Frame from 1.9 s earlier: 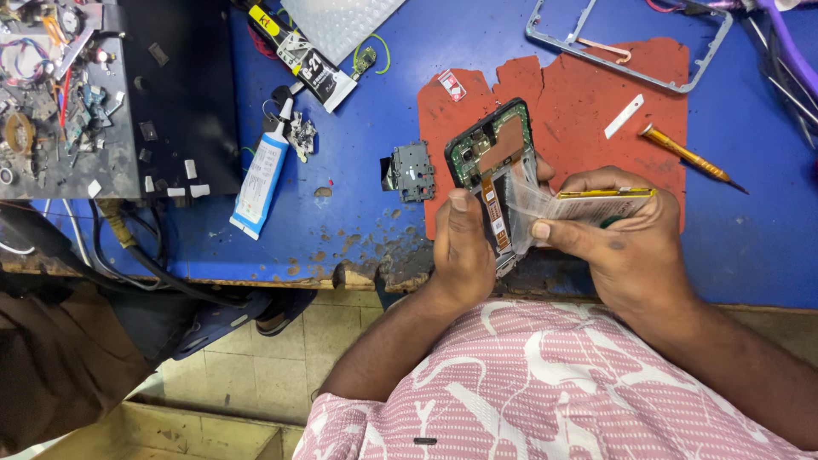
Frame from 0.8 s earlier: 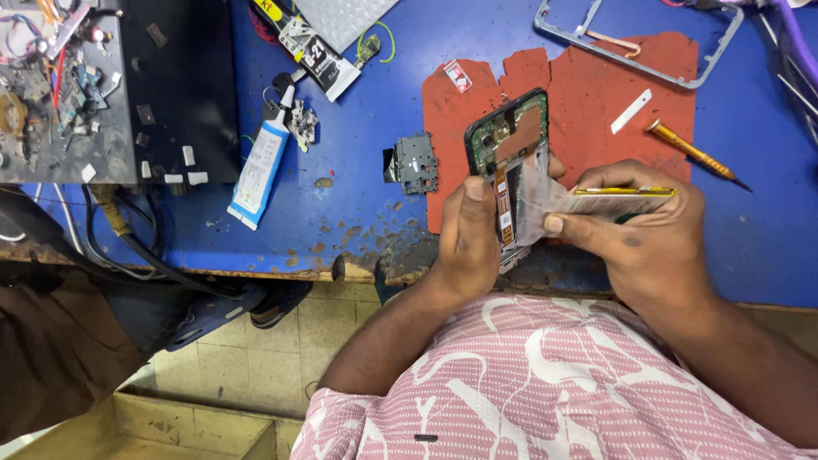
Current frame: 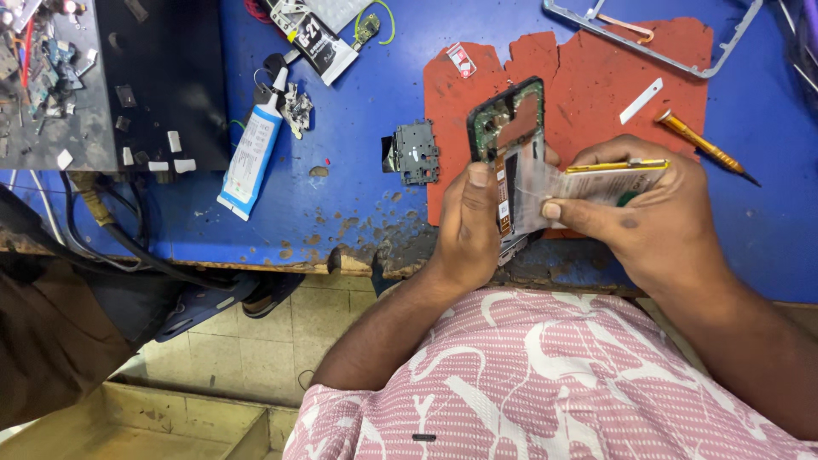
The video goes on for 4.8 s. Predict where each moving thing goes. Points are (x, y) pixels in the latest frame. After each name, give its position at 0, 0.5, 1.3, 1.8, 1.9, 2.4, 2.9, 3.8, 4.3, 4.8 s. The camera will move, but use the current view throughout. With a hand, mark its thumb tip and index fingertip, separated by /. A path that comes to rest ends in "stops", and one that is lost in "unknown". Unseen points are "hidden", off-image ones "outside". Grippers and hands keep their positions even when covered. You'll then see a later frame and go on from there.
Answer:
phone chassis with green circuit board: (514, 160) (504, 153) (488, 141) (498, 150) (496, 147) (505, 157) (465, 166) (514, 187) (499, 176) (477, 154)
white Vivo battery: (613, 183) (601, 167) (588, 150) (603, 159) (604, 161) (615, 154) (635, 184) hidden hidden (620, 180)
left hand: (475, 168)/(541, 159) (526, 180)/(525, 177) (464, 158)/(476, 111) (459, 154)/(507, 167) (457, 151)/(501, 169) (480, 184)/(526, 162) (395, 166)/(502, 144) (462, 209)/(520, 144) (451, 191)/(502, 166) (433, 169)/(478, 180)
right hand: (552, 207)/(565, 185) (489, 194)/(499, 148) (564, 191)/(563, 163) (569, 192)/(570, 153) (574, 189)/(570, 149) (594, 161)/(613, 137) (612, 195)/(645, 148) (548, 180)/(558, 120) (546, 161)/(583, 128) (524, 225)/(544, 183)

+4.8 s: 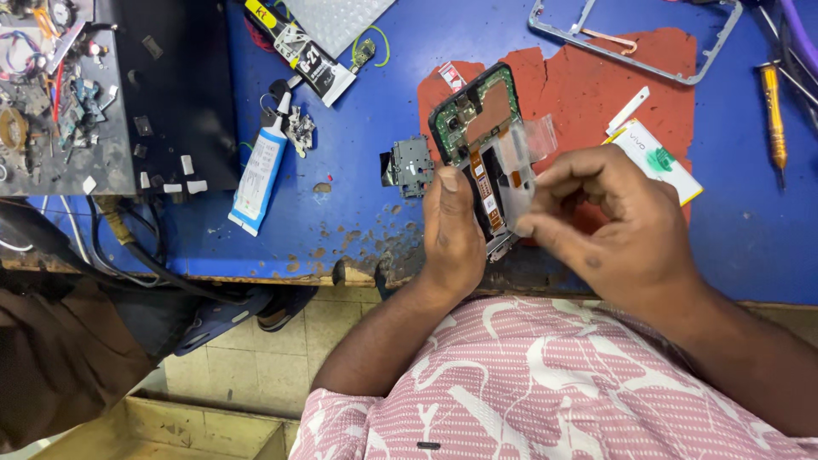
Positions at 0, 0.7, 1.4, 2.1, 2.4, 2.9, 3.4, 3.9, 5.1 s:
phone chassis with green circuit board: (487, 156) (506, 170) (528, 187) (525, 185) (491, 154) (448, 137) (467, 135) (462, 145) (577, 85)
left hand: (445, 170)/(488, 181) (489, 180)/(517, 157) (489, 192)/(538, 165) (477, 163)/(543, 178) (444, 138)/(499, 158) (390, 127)/(460, 117) (420, 146)/(459, 105) (441, 159)/(411, 78) (385, 212)/(425, 120)
right hand: (534, 222)/(553, 181) (562, 174)/(586, 158) (536, 175)/(541, 157) (528, 174)/(534, 166) (498, 243)/(529, 233) (547, 218)/(572, 209) (478, 273)/(494, 204) (503, 259)/(503, 201) (691, 116)/(647, 81)

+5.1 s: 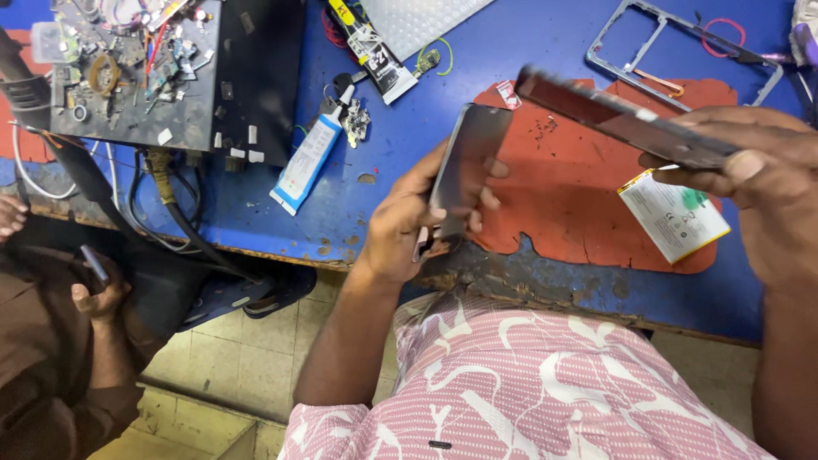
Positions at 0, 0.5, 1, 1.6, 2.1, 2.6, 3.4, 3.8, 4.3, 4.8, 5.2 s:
phone chassis with green circuit board: (626, 120) (629, 105) (611, 138) (528, 239) (526, 264) (553, 236) (585, 214) (591, 216) stops
white Vivo battery: (675, 213) (675, 213) (675, 213) (675, 213) (675, 213) (773, 225) (734, 216) (713, 210) stops
phone display panel with orange flex cable: (465, 172) (348, 203) (51, 265) hidden hidden hidden hidden hidden hidden hidden hidden
thin cutter blade: (668, 151) (668, 151) (668, 151) (668, 151) (668, 151) (668, 151) (644, 173) (630, 187) (536, 217) (531, 218) (528, 228)
left hand: (431, 213)/(477, 133) (295, 202)/(355, 144) outside/(21, 235) (256, 286)/(156, 199) (471, 315)/(447, 203) (508, 273)/(486, 176) (544, 253)/(527, 155) (540, 252)/(528, 157) (537, 255)/(525, 173) stops
right hand: (735, 161)/(692, 125) (640, 195)/(633, 182) (731, 162)/(640, 164) (655, 219)/(565, 237) (659, 249)/(639, 214) (756, 249)/(803, 198) (673, 187)/(672, 175) (638, 197)/(641, 185) (542, 227)/(548, 212) (539, 230)/(544, 211) (529, 233)/(540, 219)

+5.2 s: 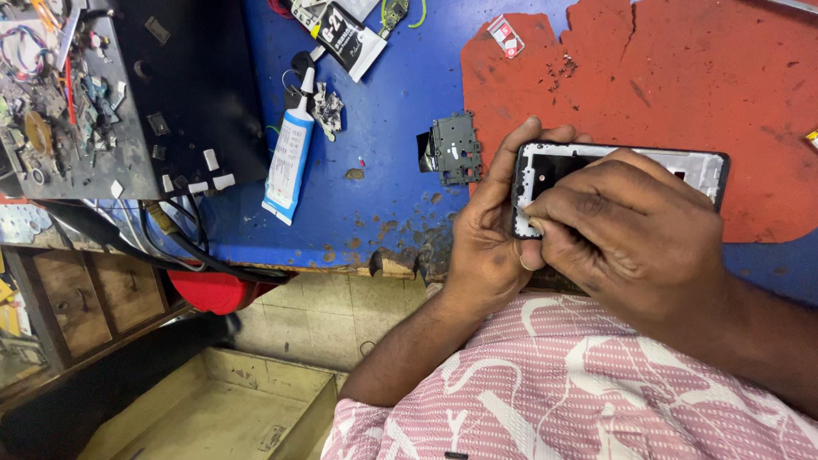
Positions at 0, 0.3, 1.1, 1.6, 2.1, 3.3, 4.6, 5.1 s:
phone chassis with green circuit board: (620, 189) (616, 193) (613, 197) (609, 202) (554, 254) (527, 249) (538, 251) (530, 250)
thin cutter blade: (527, 216) (521, 233) (518, 235) (515, 248) (503, 177) (493, 163) (499, 169) (493, 189)
left hand: (535, 258)/(530, 130) (526, 263)/(529, 130) (523, 265)/(531, 132) (522, 274)/(527, 131) (463, 200)/(529, 119) (463, 150)/(549, 122) (475, 169)/(526, 164) (464, 150)/(554, 128)
right hand: (531, 219)/(542, 202) (529, 245)/(533, 227) (520, 251)/(532, 226) (528, 259)/(527, 233) (530, 180)/(531, 160) (514, 171)/(521, 156) (508, 181)/(514, 164) (508, 194)/(511, 179)

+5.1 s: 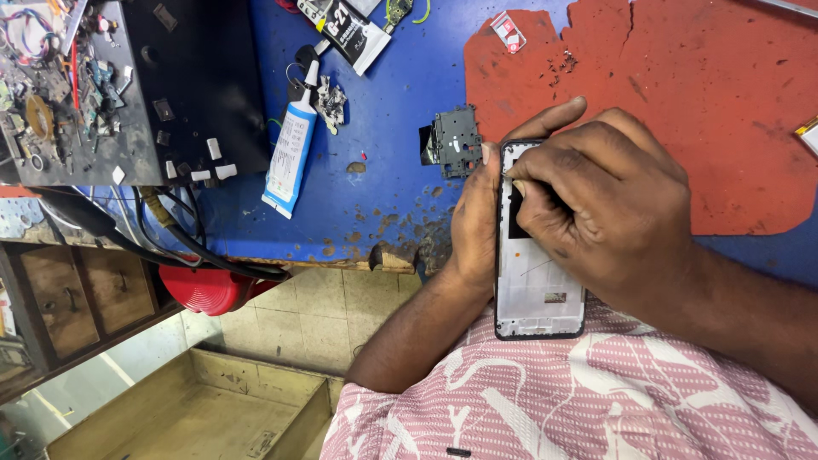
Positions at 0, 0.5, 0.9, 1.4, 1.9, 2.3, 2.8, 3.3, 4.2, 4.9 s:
phone chassis with green circuit board: (541, 240) (543, 240) (542, 233) (540, 205) (536, 168) (533, 164) (487, 140) (594, 179) (602, 189) (602, 189)
thin cutter blade: (509, 176) (510, 182) (508, 201) (498, 240) (490, 262) (489, 281) (680, 149) outside (782, 194) (695, 135)
left hand: (478, 140)/(565, 122) (479, 140)/(566, 130) (477, 137)/(559, 132) (467, 109)/(552, 113) (452, 73)/(543, 64) (451, 71)/(536, 60) (394, 120)/(462, 69) (641, 304)/(672, 164) (796, 181)/(806, 157) (692, 151)/(699, 135)
right hand: (522, 183)/(527, 167) (522, 192)/(527, 177) (519, 215)/(527, 198) (511, 248)/(516, 235) (508, 268)/(506, 256) (504, 280)/(499, 268) (686, 172)/(691, 159) outside (783, 213)/(794, 186) outside

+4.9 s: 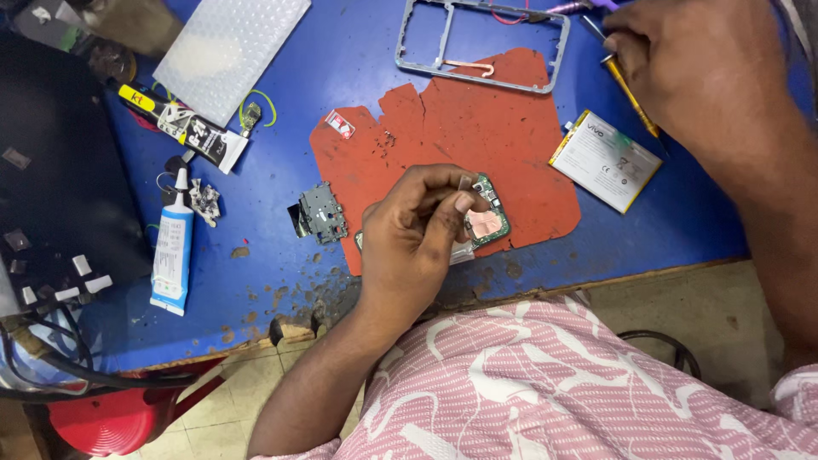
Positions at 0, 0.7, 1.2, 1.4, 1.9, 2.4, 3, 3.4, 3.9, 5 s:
thin cutter blade: (465, 184) (473, 181) (487, 192) (485, 193) hidden hidden (520, 194) hidden hidden hidden
flat metal tweezers: hidden hidden (489, 174) (486, 177) (489, 183) (532, 176) (582, 168) (535, 179) (527, 189) (620, 133)
left hand: (466, 196)/(470, 183) (472, 195)/(473, 182) (485, 205)/(484, 202) (486, 208)/(485, 203) (494, 205)/(488, 205) (552, 230)/(529, 223) (519, 206)/(514, 194) (525, 210)/(525, 207) (522, 208)/(510, 212) (506, 216)/(501, 211)
right hand: (615, 48)/(616, 30) (575, 132)/(565, 103) (508, 188)/(485, 158) (501, 197)/(484, 163) (498, 211)/(488, 174) (563, 212)/(564, 244) (583, 193)/(566, 159) (544, 207)/(524, 169) (540, 213)/(524, 176) (648, 160)/(633, 135)

